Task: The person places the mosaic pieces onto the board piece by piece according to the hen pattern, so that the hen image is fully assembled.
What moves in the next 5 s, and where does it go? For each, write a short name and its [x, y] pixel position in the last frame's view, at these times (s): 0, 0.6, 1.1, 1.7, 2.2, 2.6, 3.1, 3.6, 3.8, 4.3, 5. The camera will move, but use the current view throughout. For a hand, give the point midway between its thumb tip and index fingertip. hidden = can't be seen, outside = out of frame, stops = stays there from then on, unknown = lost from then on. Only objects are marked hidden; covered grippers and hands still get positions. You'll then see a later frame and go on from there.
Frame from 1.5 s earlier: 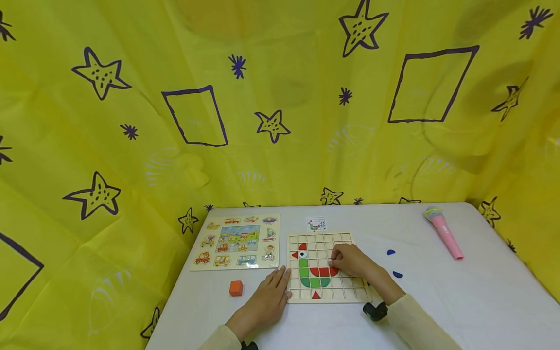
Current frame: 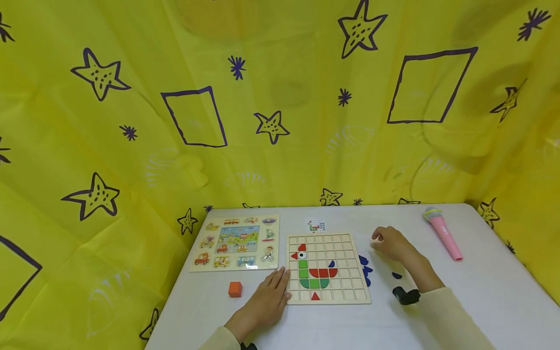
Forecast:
blue semicircle mosaic piece: [389, 252] [388, 252] [387, 250] [387, 251] [387, 252] [383, 250] [352, 251] [340, 254] stops
right hand: [378, 245] [394, 256] [396, 254] [395, 255] [392, 255] [386, 253] [355, 255] [344, 257] [343, 255] [347, 251] [371, 256]

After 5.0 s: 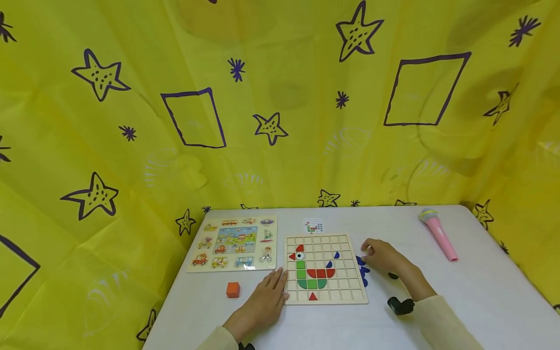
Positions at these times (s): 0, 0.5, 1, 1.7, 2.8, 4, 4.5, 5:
blue semicircle mosaic piece: [359, 259] [358, 257] [363, 252] [366, 252] [345, 256] [338, 265] stops
right hand: [368, 257] [364, 259] [372, 253] [370, 254] [348, 261] [344, 263] [371, 258] unknown

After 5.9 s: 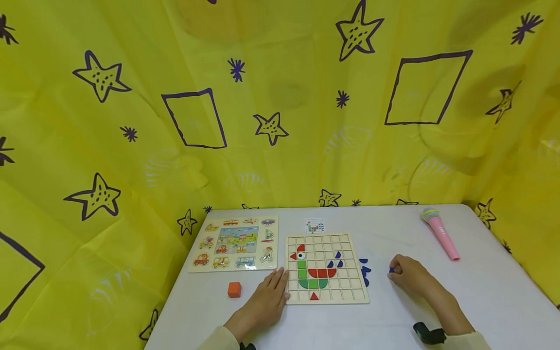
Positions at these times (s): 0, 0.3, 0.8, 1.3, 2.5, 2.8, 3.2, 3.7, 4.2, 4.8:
blue semicircle mosaic piece: [392, 270] [380, 266] [347, 268] [342, 272] stops
blue semicircle mosaic piece: [364, 261] [364, 261] [364, 261] [364, 261] [364, 261] [364, 258] [365, 254] [349, 252] stops
right hand: [395, 273] [383, 270] [350, 273] [345, 276] [372, 254] [369, 261] [370, 259] [355, 258] stops

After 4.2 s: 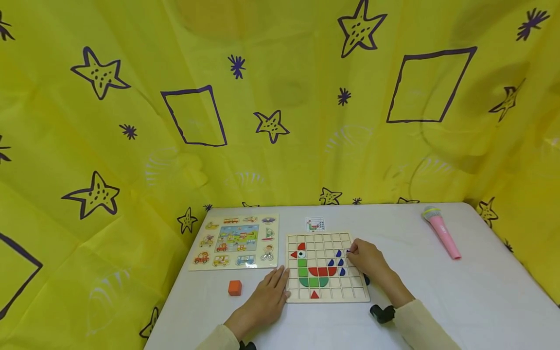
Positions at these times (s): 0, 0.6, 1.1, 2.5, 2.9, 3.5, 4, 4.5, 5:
blue semicircle mosaic piece: hidden hidden [368, 268] [370, 261] [368, 258] [350, 259] stops
right hand: [354, 256] [357, 258] [372, 260] [377, 265] [374, 265] [354, 265] [357, 266] [358, 266] [366, 265]

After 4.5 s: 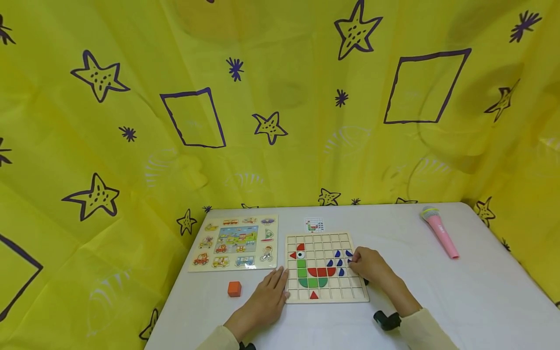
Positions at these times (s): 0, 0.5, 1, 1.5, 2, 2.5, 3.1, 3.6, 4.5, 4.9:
blue semicircle mosaic piece: [363, 272] [363, 272] [363, 270] [369, 264] [372, 269] [371, 266] [352, 267] [351, 270] stops
right hand: [357, 266] [364, 264] [371, 270] [370, 268] [378, 272] [375, 269] [357, 270] [356, 274] [360, 275] [373, 273]

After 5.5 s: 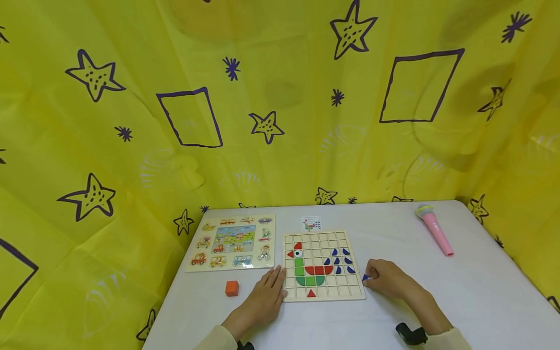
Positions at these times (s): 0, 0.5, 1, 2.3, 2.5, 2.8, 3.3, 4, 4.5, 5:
blue semicircle mosaic piece: [366, 277] [367, 277] [367, 276] [352, 279] stops
right hand: [370, 281] [371, 281] [372, 281] [357, 283] [358, 284] [359, 283] [361, 285] [354, 281] stops

